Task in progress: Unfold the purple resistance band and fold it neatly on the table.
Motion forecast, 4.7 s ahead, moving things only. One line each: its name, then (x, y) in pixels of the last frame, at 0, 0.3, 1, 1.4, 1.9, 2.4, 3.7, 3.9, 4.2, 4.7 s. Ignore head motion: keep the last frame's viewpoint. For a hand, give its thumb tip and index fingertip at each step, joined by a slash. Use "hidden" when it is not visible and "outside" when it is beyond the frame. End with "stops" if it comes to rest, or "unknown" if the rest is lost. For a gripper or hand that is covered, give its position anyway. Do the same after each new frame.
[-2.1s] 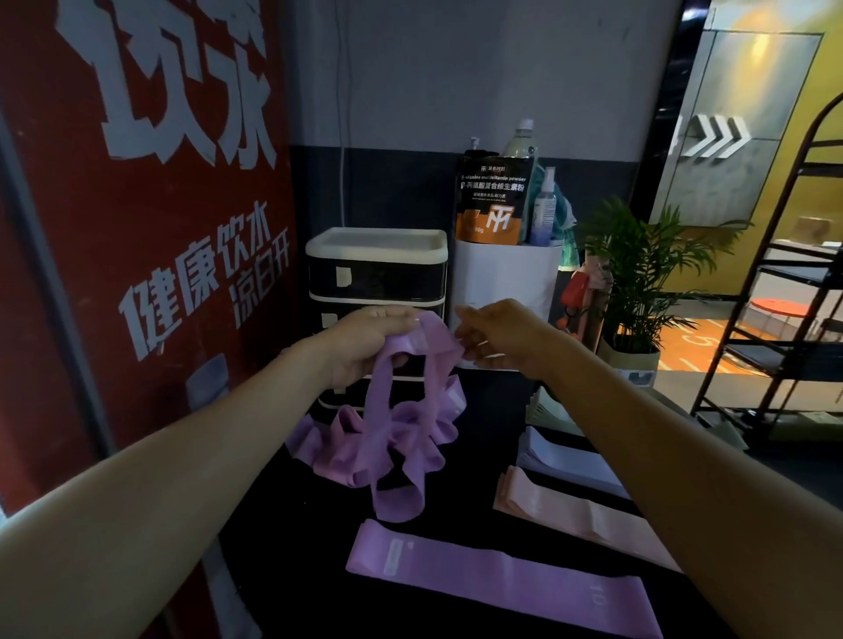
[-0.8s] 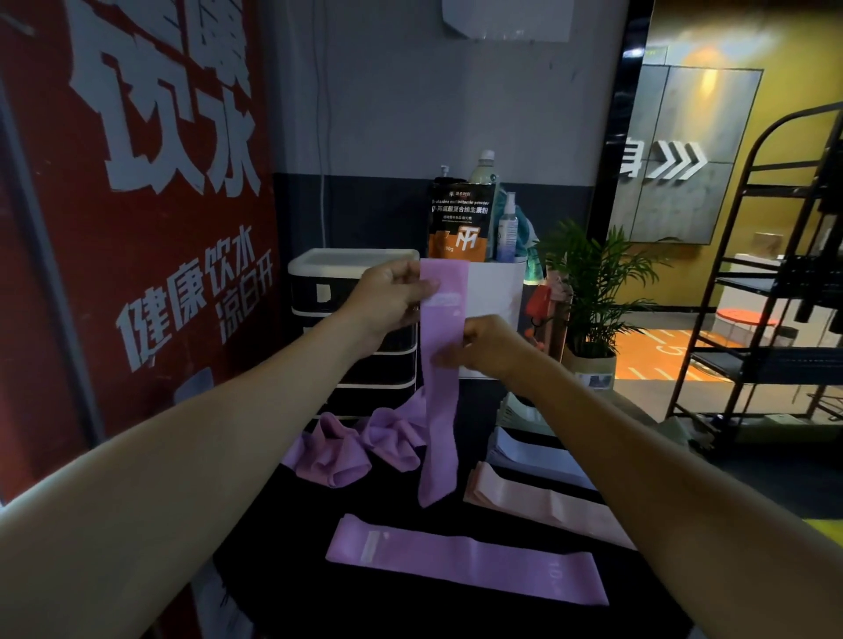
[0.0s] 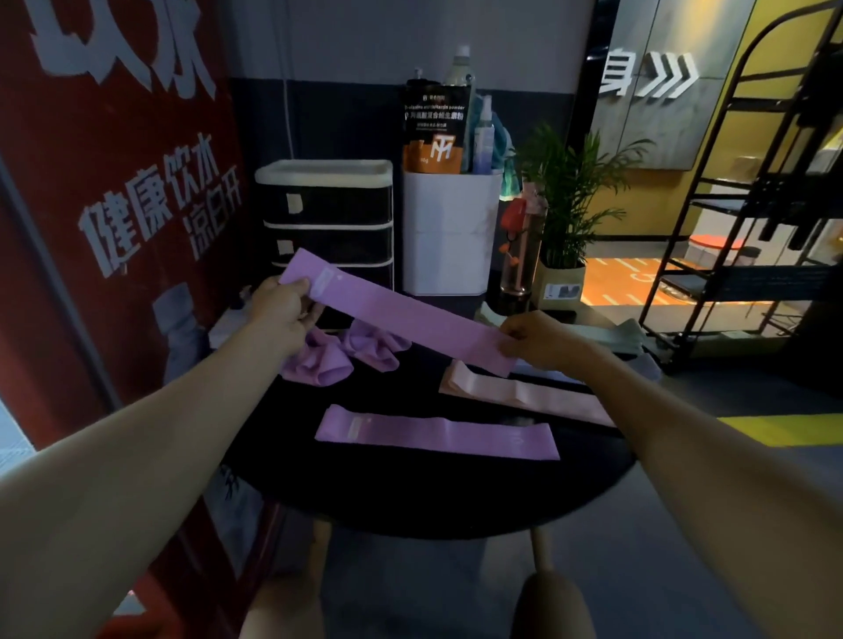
purple resistance band: (395, 314) (431, 371) (440, 436) stops
purple resistance band: (373, 347) (373, 347) (373, 347) (373, 347) (373, 347) (373, 347) (379, 323) (388, 303) (383, 274) (374, 281)
left hand: (306, 283)/(307, 273) (326, 347)/(333, 338) (330, 411)/(328, 409) (329, 420)/(324, 411) (330, 421)/(335, 411) (345, 392)/(343, 388) (370, 296)/(375, 285) (371, 260)/(379, 257) (374, 219)/(380, 218) (363, 174)/(375, 181)
right hand: (504, 349)/(503, 352) (536, 380)/(533, 381) (546, 434)/(555, 435) (546, 435)/(555, 437) (548, 437)/(555, 434) (523, 398)/(531, 389) (384, 294)/(381, 294) (388, 258)/(384, 259) (389, 214)/(380, 215) (383, 189)/(382, 192)

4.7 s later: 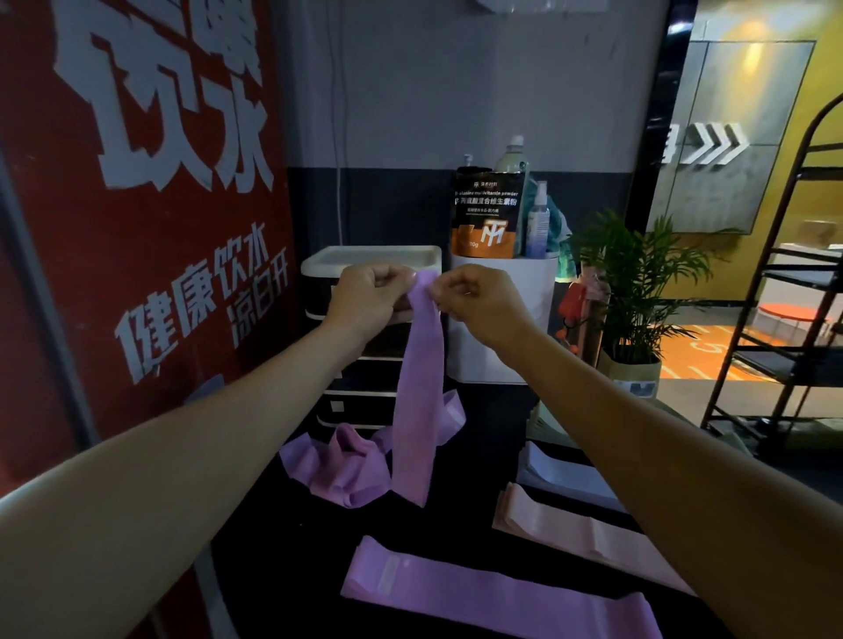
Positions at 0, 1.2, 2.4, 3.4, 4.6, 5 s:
purple resistance band: (418, 393) (462, 391) (500, 517) (490, 585) (500, 588) (501, 588)
left hand: (410, 271)/(423, 278) (479, 323)/(474, 297) (363, 487)/(370, 491) (360, 541)/(356, 536) (362, 552)/(374, 523) (367, 557)/(374, 529)
right hand: (432, 288)/(431, 291) (476, 279)/(467, 283) (677, 543)/(681, 561) (664, 607)/(658, 623) (440, 607)/(444, 550) (437, 607)/(439, 545)

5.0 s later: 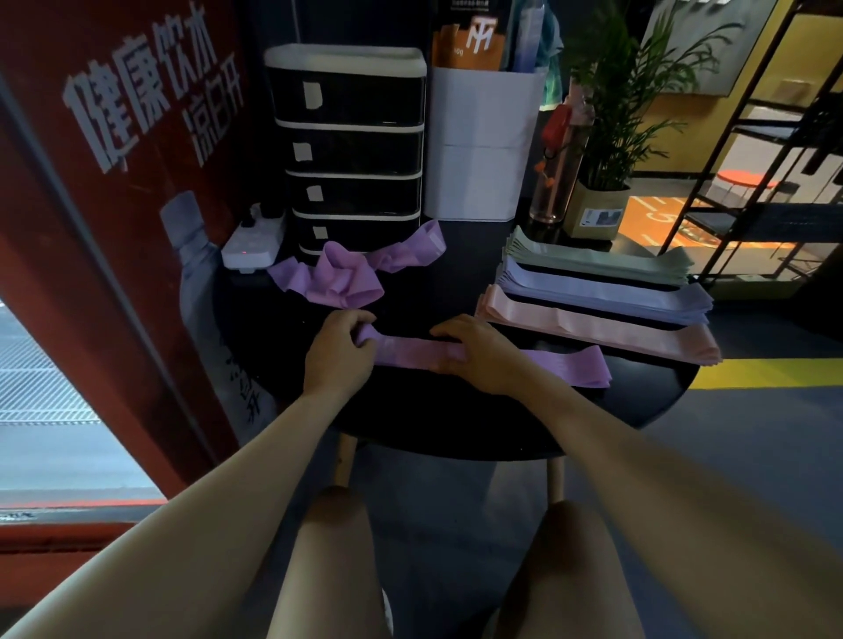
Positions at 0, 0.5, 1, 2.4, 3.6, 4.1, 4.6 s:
purple resistance band: (344, 277) (349, 272) (341, 261) (409, 154) (416, 133) (420, 166) (450, 152)
purple resistance band: (299, 278) (299, 278) (299, 278) (350, 258) (342, 299) stops
left hand: (368, 336)/(371, 317) (340, 288)/(340, 275) (348, 279)/(341, 251) (359, 194)/(349, 191) (326, 83)/(333, 93) (380, 145)/(365, 143) (445, 169)/(434, 152)
right hand: (430, 365)/(429, 327) (392, 298)/(391, 284) (371, 251)/(365, 257) (493, 80)/(478, 69) (505, 111)/(498, 128) (468, 97)/(458, 96) (458, 73)/(451, 52)

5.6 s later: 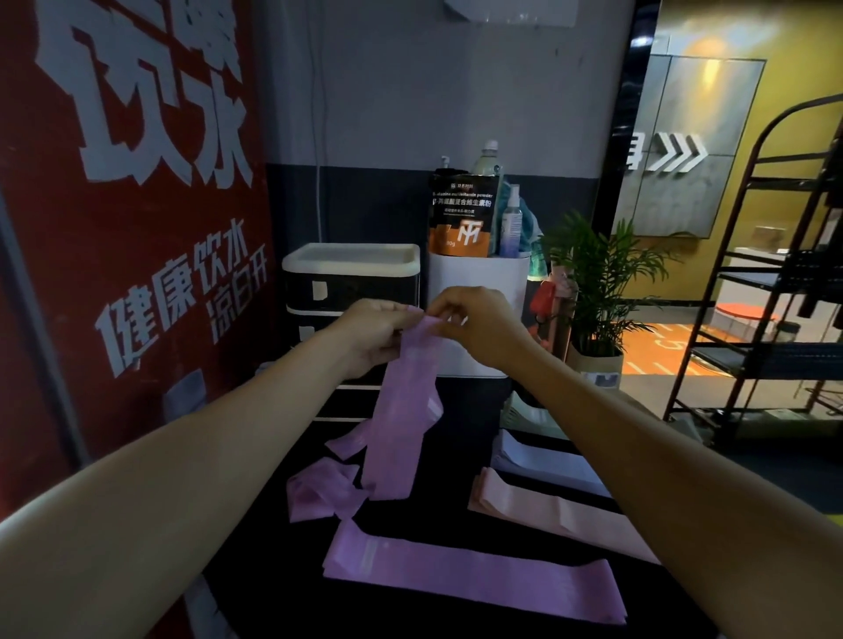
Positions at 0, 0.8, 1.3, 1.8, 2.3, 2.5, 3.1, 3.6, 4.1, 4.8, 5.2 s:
purple resistance band: (402, 411) (434, 395) (438, 380) (417, 382) (428, 453) (440, 489) (463, 565) (467, 570) (469, 568) (459, 577) (467, 573)
left hand: (425, 314)/(432, 316) (450, 300)/(449, 293) (431, 284)/(436, 275) (349, 321)/(350, 320) (319, 397)/(323, 392) (319, 436)/(323, 433) (331, 520)/(328, 538) (339, 547)/(332, 542) (339, 547)/(337, 536) stops
right hand: (430, 326)/(427, 318) (455, 292)/(453, 296) (436, 388)/(438, 373) (463, 434)/(462, 422) (536, 488)/(532, 492) (564, 505)/(563, 507) (616, 558)/(614, 574) (611, 564)/(607, 564) (615, 572)/(612, 565) (459, 574)/(466, 537) (432, 580)/(436, 538)

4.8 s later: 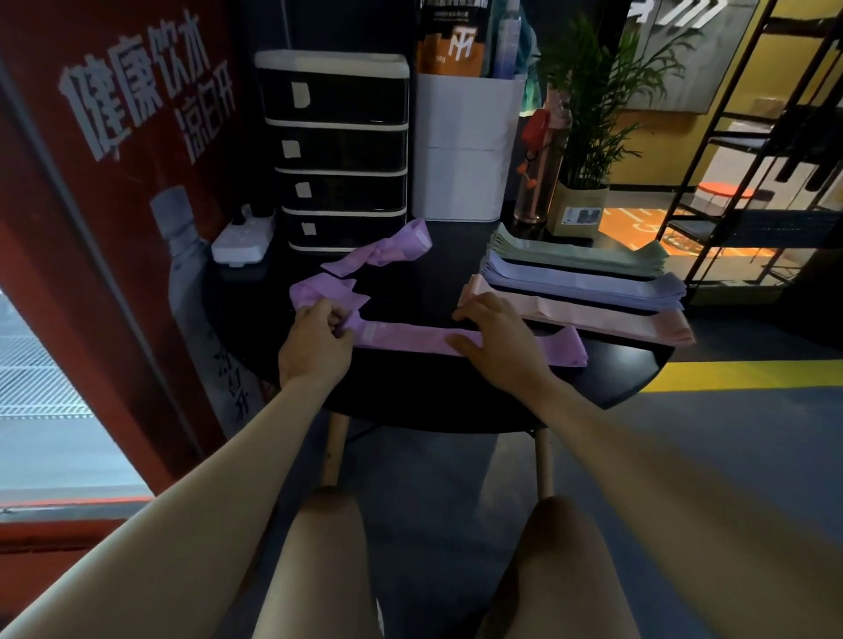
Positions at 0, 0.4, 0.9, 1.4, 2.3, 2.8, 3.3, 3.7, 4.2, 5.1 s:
purple resistance band: (327, 294) (327, 294) (337, 293) (329, 296) (379, 183) (433, 154) (458, 140) (480, 237) (467, 285) (452, 340)
left hand: (347, 326)/(345, 319) (345, 323)/(341, 317) (324, 294)/(323, 285) (313, 300)/(315, 281) (381, 68)/(381, 75) outside (492, 92)/(490, 104) (433, 268)/(423, 271) (350, 269)/(348, 269) (343, 309)/(341, 308)
right hand: (451, 335)/(456, 313) (427, 344)/(429, 320) (404, 308)/(397, 293) (354, 297)/(355, 297) (401, 50)/(396, 64) outside (563, 5)/(558, 15) (614, 155)/(610, 160) (607, 273)/(600, 286) (581, 331)/(578, 341)

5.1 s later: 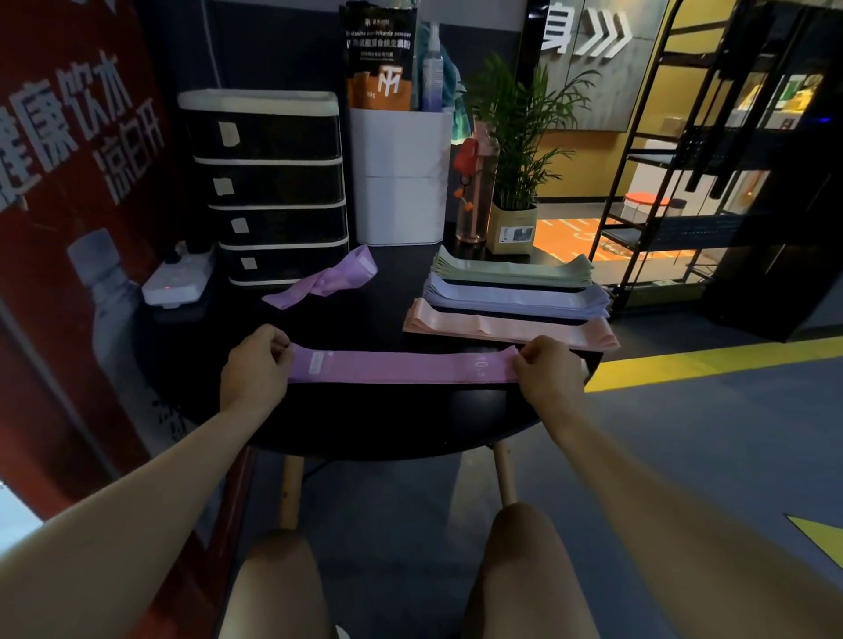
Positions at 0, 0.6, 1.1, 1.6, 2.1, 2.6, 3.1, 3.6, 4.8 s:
purple resistance band: (325, 279) (325, 279) (325, 279) (325, 279) (325, 279) (325, 279) (326, 232) (312, 234) (339, 130)
left hand: (288, 346)/(286, 345) (299, 348)/(297, 336) (297, 342)/(303, 331) (309, 324)/(304, 312) (409, 377)/(410, 343) (378, 312)/(376, 289) (318, 291)/(309, 269) (298, 304)/(291, 297) (334, 177)/(338, 179)
right hand: (520, 347)/(519, 357) (526, 355)/(531, 347) (369, 383)/(369, 344) (399, 383)/(400, 338) (445, 377)/(439, 343) (407, 314)/(408, 289) (350, 284)/(353, 267) (346, 289)/(349, 292) (329, 200)/(339, 190)

